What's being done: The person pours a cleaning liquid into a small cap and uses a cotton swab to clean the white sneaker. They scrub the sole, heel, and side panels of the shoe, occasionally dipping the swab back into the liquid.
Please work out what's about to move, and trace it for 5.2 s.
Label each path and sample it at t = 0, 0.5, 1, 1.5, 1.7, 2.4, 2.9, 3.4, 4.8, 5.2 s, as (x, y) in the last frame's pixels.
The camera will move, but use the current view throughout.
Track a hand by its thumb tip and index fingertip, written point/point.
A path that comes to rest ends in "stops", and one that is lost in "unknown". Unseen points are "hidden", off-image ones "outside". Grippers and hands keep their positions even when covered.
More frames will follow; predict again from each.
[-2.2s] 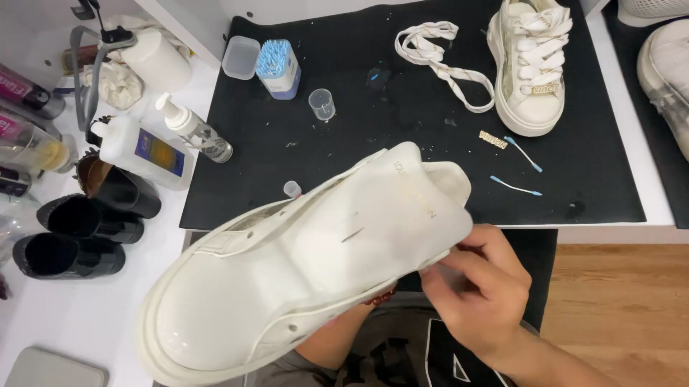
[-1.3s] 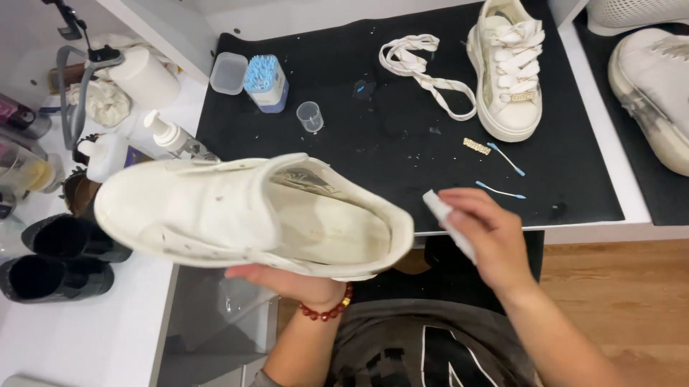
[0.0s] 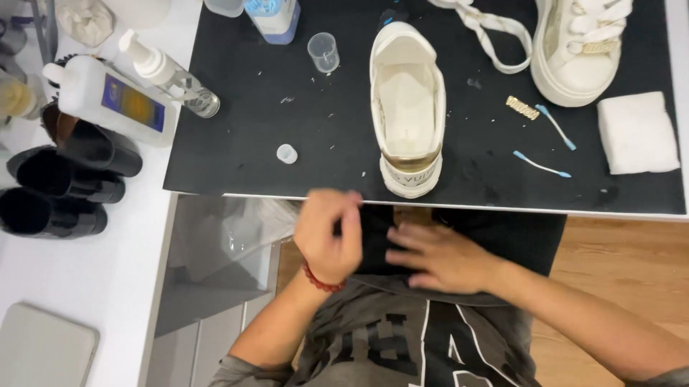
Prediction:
white bottle with purple label: (113, 99) (113, 99) (113, 99) (70, 120) (67, 110) (86, 233) (117, 254) (67, 265) (57, 256) (73, 250)
small translucent cap: (286, 154) (286, 154) (286, 154) (286, 154) (286, 154) (290, 152) (317, 176) (327, 183) stops
blue-tipped cotton swab: (541, 166) (541, 166) (521, 153) (496, 144) (465, 152) stops
left hand: (358, 208)/(359, 204) (401, 237)/(408, 229) (344, 248)/(344, 243) (159, 120)/(93, 121) (144, 104)/(53, 112) (238, 201)/(198, 167) (255, 230)/(244, 178) (253, 238)/(250, 179) (227, 216)/(240, 176) (227, 214)/(240, 176)
right hand: (420, 272)/(408, 257) (469, 292)/(461, 267) (530, 164)/(534, 168) (505, 160)/(510, 157) (333, 225)/(329, 205) (270, 174)/(267, 136) (302, 196)/(300, 168) (315, 203)/(314, 176) stops

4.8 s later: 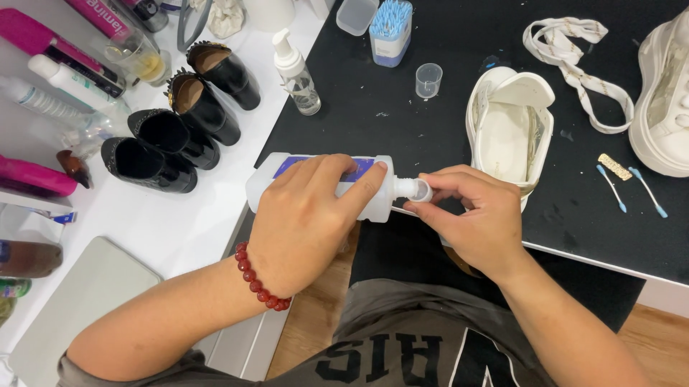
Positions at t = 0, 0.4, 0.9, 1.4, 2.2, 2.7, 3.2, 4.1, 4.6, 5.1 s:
white bottle with purple label: (326, 187) (326, 187) (326, 188) (329, 186) (239, 88) (227, 28) (238, 21) (251, 45) stops
small translucent cap: (421, 190) (422, 190) (422, 190) (419, 188) (396, 182) (389, 178) (379, 174) stops
blue-tipped cotton swab: (613, 188) (613, 188) (613, 188) (613, 188) hidden hidden hidden (582, 189) (372, 164) (352, 164)
left hand: (348, 197)/(377, 163) (348, 196)/(378, 163) (349, 196)/(377, 163) (346, 210)/(376, 160) (255, 90)/(217, 64) (232, 17)/(196, 12) (257, 28)/(213, 13) (330, 179)/(323, 168) (390, 193)/(376, 156) (386, 185)/(370, 149)
right hand: (412, 207)/(417, 178) (413, 208)/(418, 178) (412, 208)/(418, 179) (411, 205)/(417, 176) (390, 192)/(395, 173) (385, 186)/(393, 175) (422, 225)/(431, 221) (605, 216)/(605, 214) (415, 177)/(411, 167) (389, 168)/(387, 166)

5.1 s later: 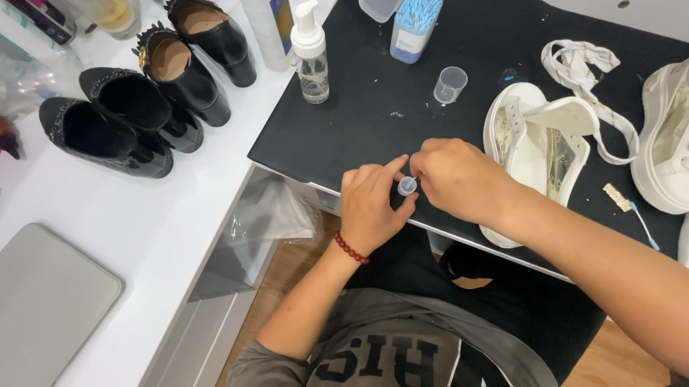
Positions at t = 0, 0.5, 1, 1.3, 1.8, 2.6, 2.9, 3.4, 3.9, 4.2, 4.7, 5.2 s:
white unlaced sneaker: (535, 159) (535, 159) (535, 159) (535, 159) (535, 159) (535, 159) (540, 157) (531, 173) (502, 222) (476, 246) (505, 254) (513, 257)
blue-tipped cotton swab: (415, 180) (413, 180) (411, 181) (411, 181) (418, 185) outside (681, 270) outside outside (612, 318) (624, 337) (594, 333)
left hand: (413, 195)/(407, 158) (411, 196)/(405, 159) (412, 196)/(405, 161) (410, 197)/(403, 162) (410, 196)/(405, 161) (501, 239)/(513, 229) (574, 215)/(618, 189) (556, 273)/(525, 189) (536, 332)/(454, 239) (494, 350)/(432, 266) (524, 356)/(462, 278) (532, 360)/(472, 281)
right hand: (424, 179)/(421, 177) (423, 179)/(420, 177) (426, 182)/(418, 171) (425, 180)/(420, 172) (429, 182)/(426, 178) (659, 266)/(649, 263) (642, 269)/(629, 263) (642, 246)/(633, 242) (628, 334)/(621, 330) (570, 322)/(571, 319) (584, 356)/(588, 346) (562, 351)/(566, 344)

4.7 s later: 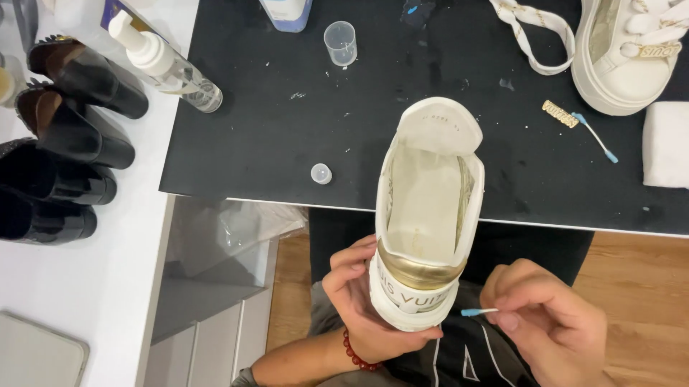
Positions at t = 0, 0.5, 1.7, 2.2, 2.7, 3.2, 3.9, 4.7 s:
white unlaced sneaker: (427, 215) (435, 216) (441, 217) (445, 218) (466, 209) (470, 212) (465, 213) (464, 212)
blue-tipped cotton swab: (489, 311) (472, 310) (476, 307) (473, 310) (502, 328) (513, 323) (516, 323) (492, 321)
left hand: (439, 330)/(359, 266) (447, 332)/(367, 267) (450, 333)/(375, 273) (454, 332)/(381, 274) (490, 320)/(410, 283) (498, 322)/(417, 284) (496, 322)/(417, 285) (497, 318)/(420, 279)
right hand: (501, 315)/(500, 304) (482, 312)/(482, 305) (485, 308)/(487, 299) (485, 307)/(488, 298) (521, 323)/(529, 316) (528, 319)/(536, 311) (527, 321)/(536, 313) (513, 321)/(520, 311)

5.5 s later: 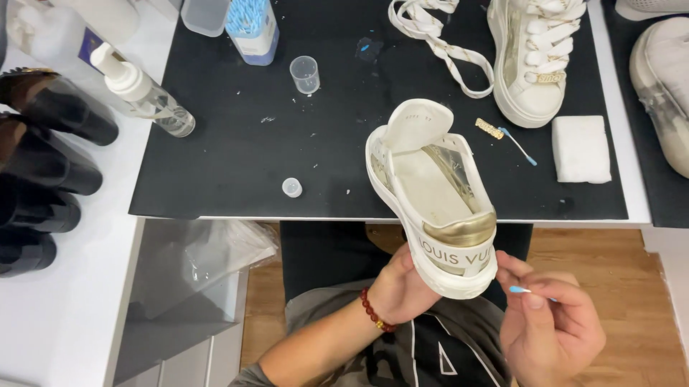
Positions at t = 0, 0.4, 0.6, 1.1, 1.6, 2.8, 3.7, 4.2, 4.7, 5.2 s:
white unlaced sneaker: (433, 200) (444, 210) (431, 215) (360, 239) (348, 239) (349, 233) (349, 226) (346, 228) (343, 237) (326, 239)
blue-tipped cotton swab: (530, 291) (557, 296) (554, 307) (536, 299) (523, 305) (493, 299) (472, 310) (467, 298) (429, 281) (418, 276)
left hand: (412, 255)/(449, 220) (446, 276)/(472, 223) (440, 290)/(469, 226) (399, 316)/(408, 230) (380, 319)/(390, 234) (384, 312)/(406, 248) (385, 307)/(396, 233) (397, 304)/(398, 230) (398, 298)/(389, 238) (400, 286)/(402, 249)
right hand: (533, 293)/(531, 292) (569, 301)/(565, 296) (567, 310)/(561, 304) (548, 287)/(561, 291) (530, 297)/(543, 296) (506, 287)/(514, 286) (484, 301)/(493, 298) (479, 289)/(488, 286) (447, 282)/(450, 274) (434, 276)/(435, 271)

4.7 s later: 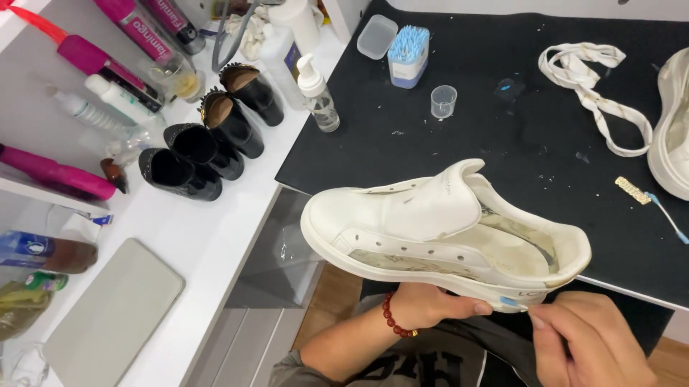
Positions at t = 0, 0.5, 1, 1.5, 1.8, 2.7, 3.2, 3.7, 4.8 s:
white unlaced sneaker: (445, 239) (426, 238) (412, 234) (408, 242) (408, 247) (404, 263) (403, 267) (411, 264) (450, 184)
blue-tipped cotton swab: (521, 305) (513, 290) (523, 287) (512, 295) (534, 306) (524, 304) (518, 305) (512, 300) (618, 298)
left hand: (485, 308)/(488, 254) (488, 302)/(497, 269) (486, 300)/(494, 273) (487, 305)/(494, 277) (487, 307)/(497, 278) (493, 311)/(489, 248) (490, 311)/(487, 244) (497, 309)/(500, 261) (499, 283)/(484, 204)
right hand: (540, 312)/(546, 304) (530, 297)/(533, 289) (540, 295)/(544, 287) (531, 299)/(537, 292) (547, 302)/(560, 300) (534, 305)/(551, 300) (528, 306)/(541, 299) (521, 301)/(535, 295) (614, 298)/(622, 294)

